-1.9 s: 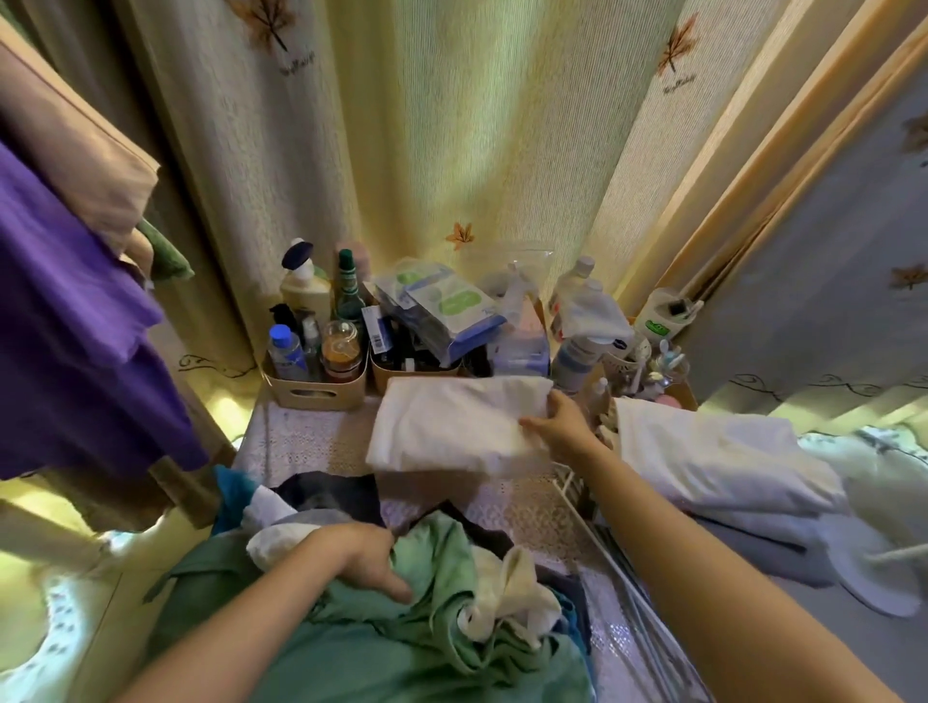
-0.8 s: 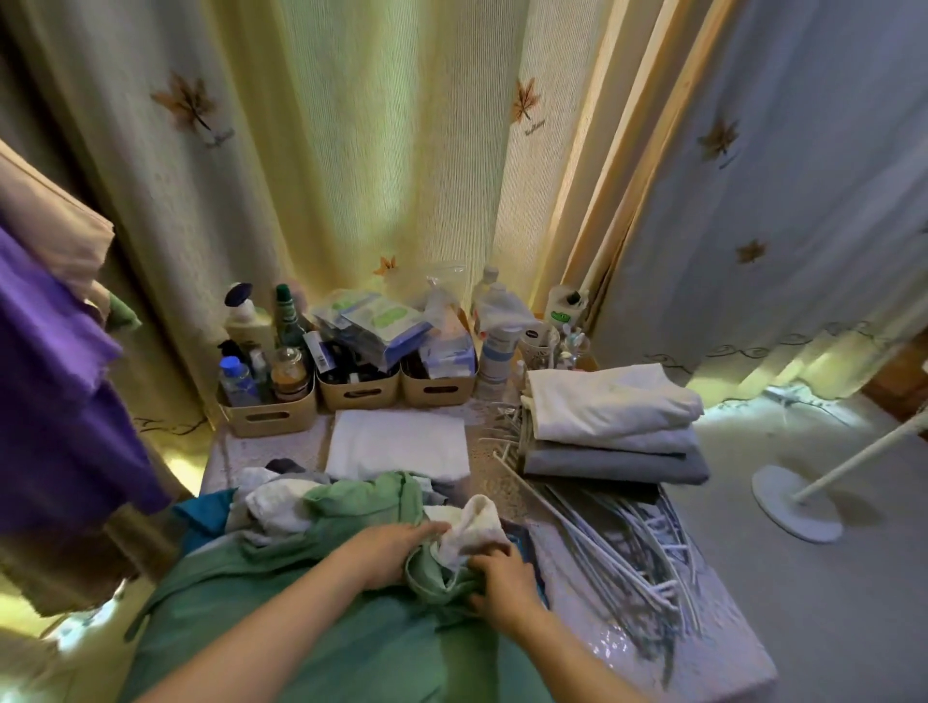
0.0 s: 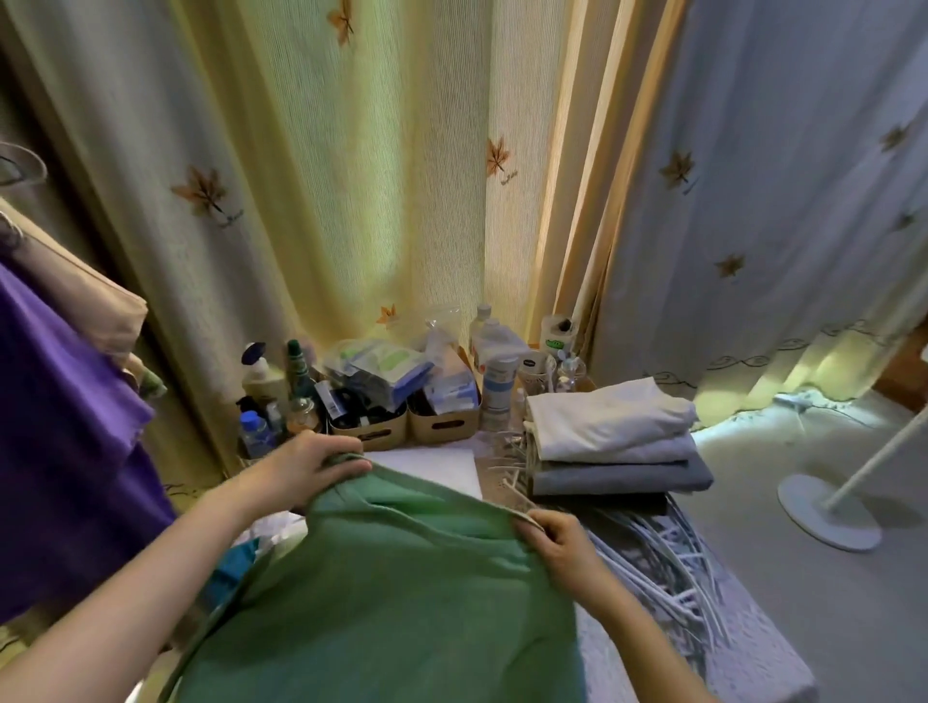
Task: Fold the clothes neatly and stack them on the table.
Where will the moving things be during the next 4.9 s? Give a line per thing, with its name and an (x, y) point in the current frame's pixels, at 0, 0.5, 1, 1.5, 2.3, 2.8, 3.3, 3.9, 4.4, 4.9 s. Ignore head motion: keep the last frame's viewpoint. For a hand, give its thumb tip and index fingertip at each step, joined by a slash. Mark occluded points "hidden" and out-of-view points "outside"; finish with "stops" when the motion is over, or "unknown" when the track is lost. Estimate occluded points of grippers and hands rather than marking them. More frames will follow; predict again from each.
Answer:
green T-shirt: (399, 602) (384, 424) (442, 402) (494, 481) (527, 494) (499, 383) (544, 273) (478, 278) (472, 325) (386, 354)
left hand: (371, 466)/(362, 476) (200, 262)/(210, 228) (260, 232)/(282, 256) (461, 334)/(465, 338) (500, 415)/(515, 371) (415, 327)/(447, 314) (498, 342)/(465, 326) (276, 180)/(288, 140) (303, 294)/(372, 311) (306, 369)/(268, 328)
right hand: (506, 524)/(522, 551) (570, 250)/(552, 274) (581, 222)/(559, 247) (466, 342)/(478, 360) (489, 415)/(470, 372) (469, 222)/(467, 236) (532, 14)/(505, 58) (540, 6)/(522, 62) (491, 38)/(477, 64) (395, 72)/(393, 121)

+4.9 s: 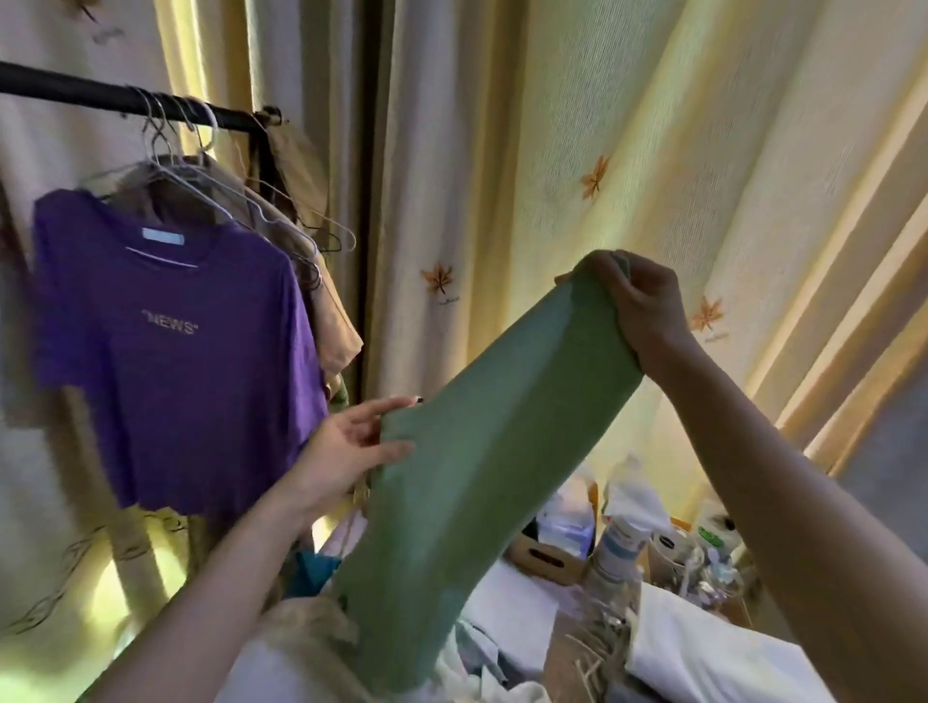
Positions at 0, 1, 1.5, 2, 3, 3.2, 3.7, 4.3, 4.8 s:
green T-shirt: (486, 471) outside outside outside outside outside outside (254, 678) (485, 579)
left hand: (418, 453)/(413, 406) outside outside outside/(272, 697) outside outside outside (190, 666)/(207, 677) (404, 583)/(405, 565)
right hand: (589, 252)/(575, 284) (424, 653)/(426, 669) (350, 629)/(350, 593) outside outside/(336, 690) (288, 660)/(286, 684) (289, 645)/(296, 591) (305, 645)/(304, 634) (522, 617)/(545, 592)

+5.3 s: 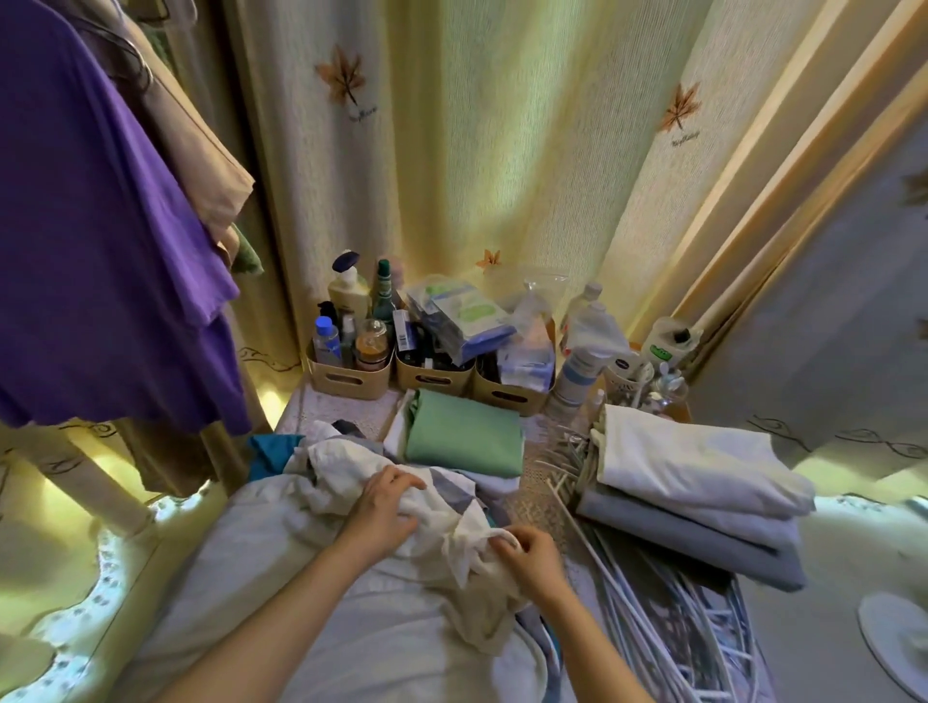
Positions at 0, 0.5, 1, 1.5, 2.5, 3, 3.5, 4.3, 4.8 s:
white collared shirt: (384, 609) (391, 564) (407, 509) (445, 520) (524, 217) (579, 177) (563, 242) (528, 229) (602, 167)
left hand: (416, 516)/(422, 484) (500, 560)/(488, 532) (441, 450)/(424, 414) (481, 472)/(461, 361) outside outside outside outside outside
right hand: (494, 542)/(489, 540) (510, 530)/(505, 516) (451, 518)/(446, 477) (477, 461)/(468, 480) outside outside outside outside outside

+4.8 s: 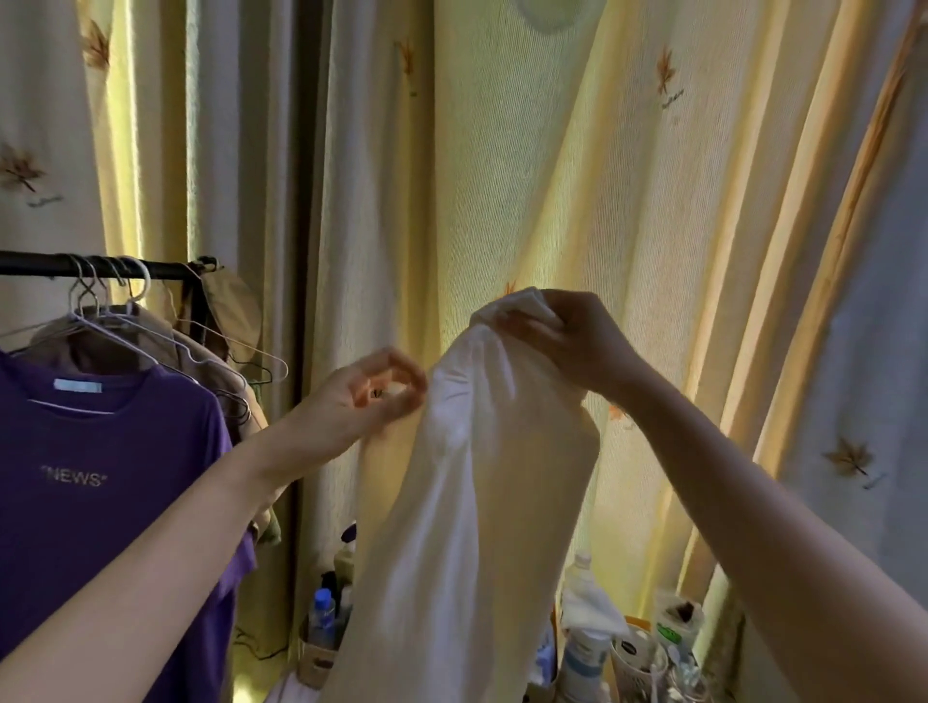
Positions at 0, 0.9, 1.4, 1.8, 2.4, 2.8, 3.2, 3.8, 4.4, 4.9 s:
white collared shirt: (471, 522) (542, 501) (517, 523) (467, 496) (397, 532) (423, 562) (428, 583) (248, 603) outside outside
left hand: (424, 399)/(428, 393) (443, 534)/(438, 481) (360, 446)/(382, 460) (307, 399)/(324, 393) (240, 454)/(267, 480) (274, 636)/(297, 573) (310, 609)/(298, 566) (128, 610)/(121, 591) outside outside
right hand: (498, 313)/(491, 318) (508, 306)/(564, 318) (623, 334)/(611, 334) (571, 297)/(567, 302) (509, 311)/(513, 329) (504, 327)/(517, 354) (501, 342)/(504, 365) (384, 332)/(375, 320) (441, 575)/(433, 585) outside

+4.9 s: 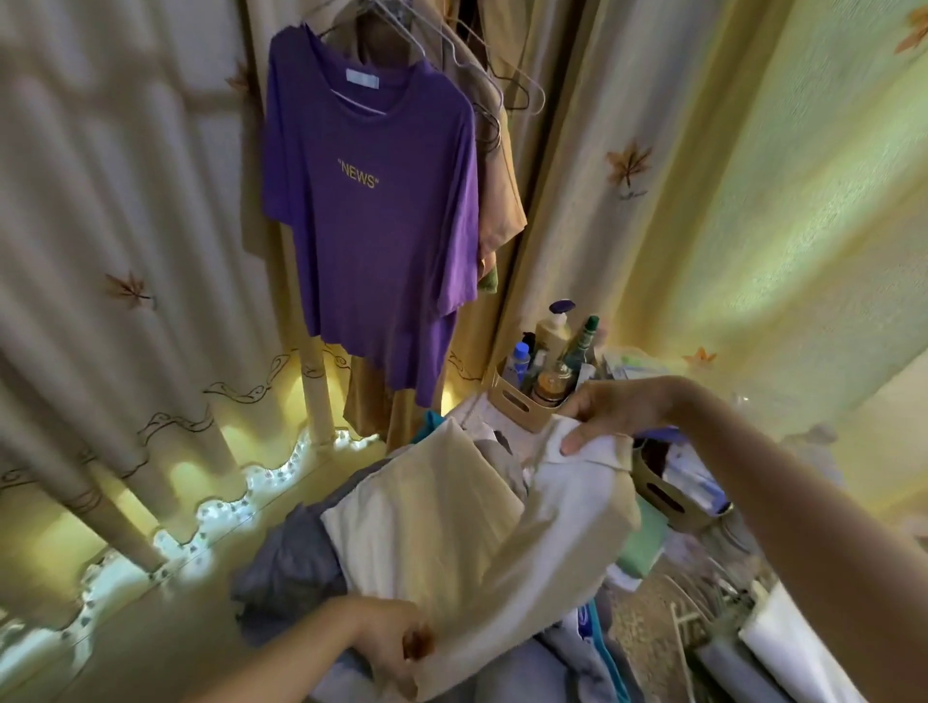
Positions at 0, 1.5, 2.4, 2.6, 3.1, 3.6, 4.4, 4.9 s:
white collared shirt: (486, 558) (416, 567) (462, 478) (569, 442) (633, 490) stops
gray T-shirt: (297, 565) (297, 565) (297, 565) (297, 565) (297, 565) (474, 602) (482, 576) (605, 471)
left hand: (418, 677)/(418, 650) (340, 521)/(355, 544) (408, 457)/(416, 452) (506, 407)/(507, 389) (502, 532)/(521, 539) (549, 591)/(589, 572) (588, 524)/(575, 507) (600, 323)/(609, 302)
right hand: (557, 452)/(550, 453) (496, 499)/(488, 492) (548, 513)/(541, 510) (655, 491)/(654, 490) (601, 621)/(593, 612) (572, 686)/(579, 679) (554, 625)/(556, 623) (835, 450)/(814, 423)

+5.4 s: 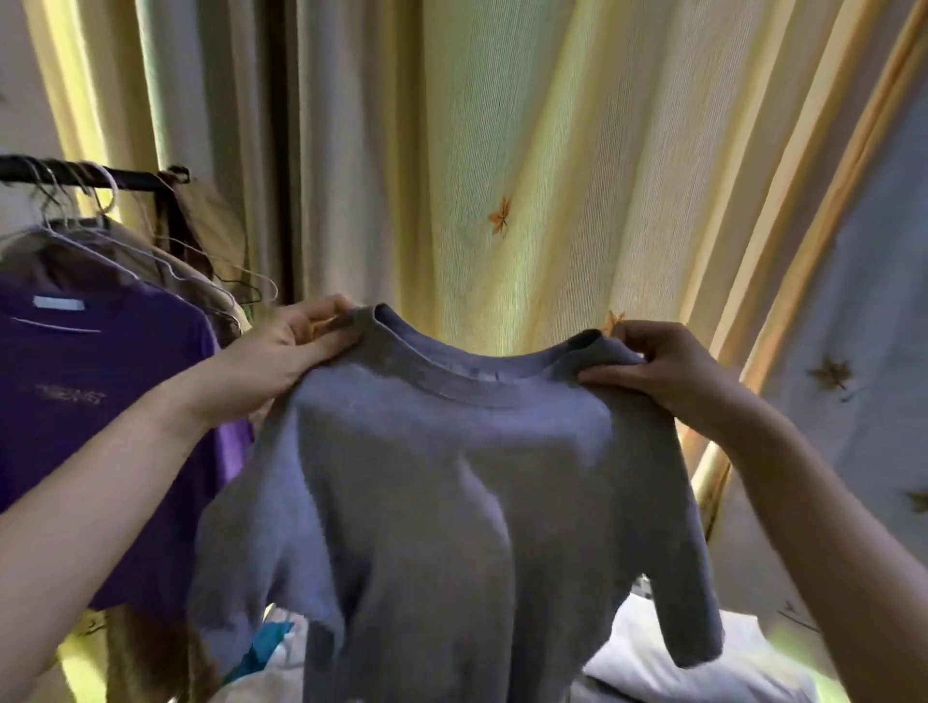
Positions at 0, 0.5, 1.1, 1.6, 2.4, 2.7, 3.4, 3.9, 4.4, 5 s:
gray T-shirt: (464, 515) (458, 521) (436, 609) (438, 630) (463, 504) (473, 488) (493, 472) (462, 446) (526, 527) (352, 565)
left hand: (361, 328)/(376, 333) (369, 347)/(376, 363) (450, 491)/(454, 490) (457, 510)/(467, 511) (427, 443)/(448, 440) (456, 418)/(453, 403) (350, 426)/(363, 414) (348, 414)/(350, 380) (444, 525)/(458, 514) (301, 536)/(294, 511)
right hand: (592, 375)/(595, 370) (589, 354)/(574, 384) (448, 488)/(457, 508) (458, 524)/(474, 533) (458, 364)/(480, 357) (443, 368)/(462, 358) (575, 367)/(576, 361) (598, 297)/(581, 301) (568, 329)/(574, 317) (474, 408)/(468, 395)

